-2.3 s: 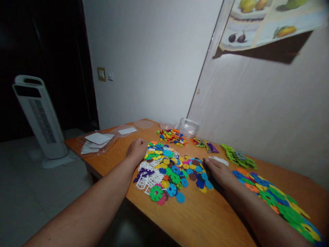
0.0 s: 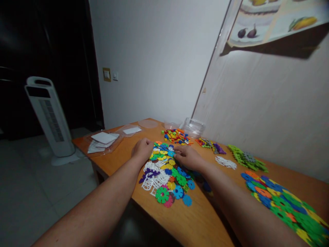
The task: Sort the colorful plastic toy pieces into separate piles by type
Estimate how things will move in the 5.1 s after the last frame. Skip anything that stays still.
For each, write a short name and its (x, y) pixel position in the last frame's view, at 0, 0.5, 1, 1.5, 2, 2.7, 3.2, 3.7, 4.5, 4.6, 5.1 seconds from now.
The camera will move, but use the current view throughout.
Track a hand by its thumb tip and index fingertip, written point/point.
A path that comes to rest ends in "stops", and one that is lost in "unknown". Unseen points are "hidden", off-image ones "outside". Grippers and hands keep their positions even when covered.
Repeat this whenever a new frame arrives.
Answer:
white plastic window-frame piece: hidden hidden hidden hidden hidden hidden (181, 154) (181, 154) (181, 153) (181, 153) (197, 154)
blue snowflake disc: hidden hidden (171, 149) (217, 154) hidden hidden hidden hidden hidden hidden hidden
green snowflake disc: hidden hidden hidden hidden hidden (173, 155) (186, 152) hidden hidden hidden hidden
right hand: (175, 156)/(172, 151) (173, 157)/(172, 151) (172, 154)/(173, 157) (218, 150)/(221, 158) unknown

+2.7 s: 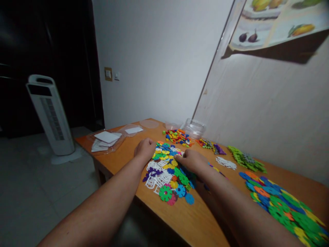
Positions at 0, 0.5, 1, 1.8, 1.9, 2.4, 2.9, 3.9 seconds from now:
white plastic window-frame piece: hidden (182, 154) (182, 154) (182, 153) (182, 153) (199, 155) (191, 158) hidden
green snowflake disc: (175, 155) (188, 152) hidden hidden hidden hidden hidden hidden
right hand: (176, 156)/(184, 160) (188, 152)/(192, 156) unknown

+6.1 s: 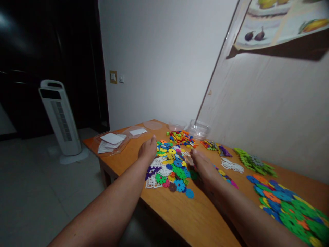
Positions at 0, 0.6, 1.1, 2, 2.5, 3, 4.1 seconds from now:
bunch of small purple pieces: (152, 172) (152, 172) (152, 172) (152, 172) (152, 172) (153, 176) (174, 174)
right hand: (194, 150)/(189, 149) (227, 178)/(221, 181) (222, 214)/(234, 230) (221, 215)/(232, 230) (222, 215)/(231, 230) (221, 216)/(232, 231) (225, 208)/(222, 210)

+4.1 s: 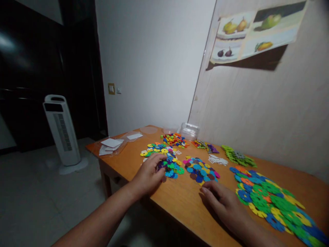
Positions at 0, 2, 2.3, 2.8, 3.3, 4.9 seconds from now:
bunch of small purple pieces: (161, 165) (211, 146) stops
left hand: (162, 170)/(167, 160) (196, 182)/(196, 182) (191, 168)/(191, 169) (177, 154)/(179, 152) (177, 159)/(179, 157) (175, 141)/(173, 140)
right hand: (204, 191)/(204, 194) (209, 140)/(210, 145) (208, 163)/(211, 170) (207, 197)/(215, 209) (207, 197)/(214, 207) unknown

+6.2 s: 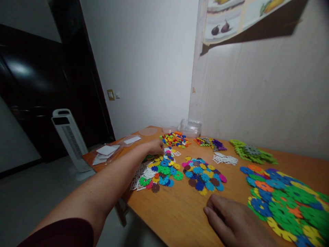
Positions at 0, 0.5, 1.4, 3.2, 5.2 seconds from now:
yellow snowflake disc: hidden hidden (165, 140) (289, 212) hidden
left hand: (163, 155)/(163, 153) (164, 156)/(162, 153) (167, 142)/(165, 143) unknown

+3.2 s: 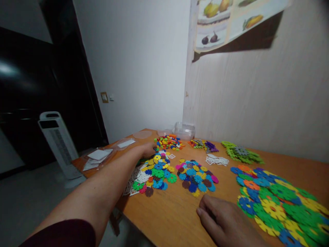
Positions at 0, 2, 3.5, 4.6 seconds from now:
right hand: (202, 212)/(206, 221) (202, 210)/(206, 220) (203, 210)/(205, 217) (213, 194)/(212, 176)

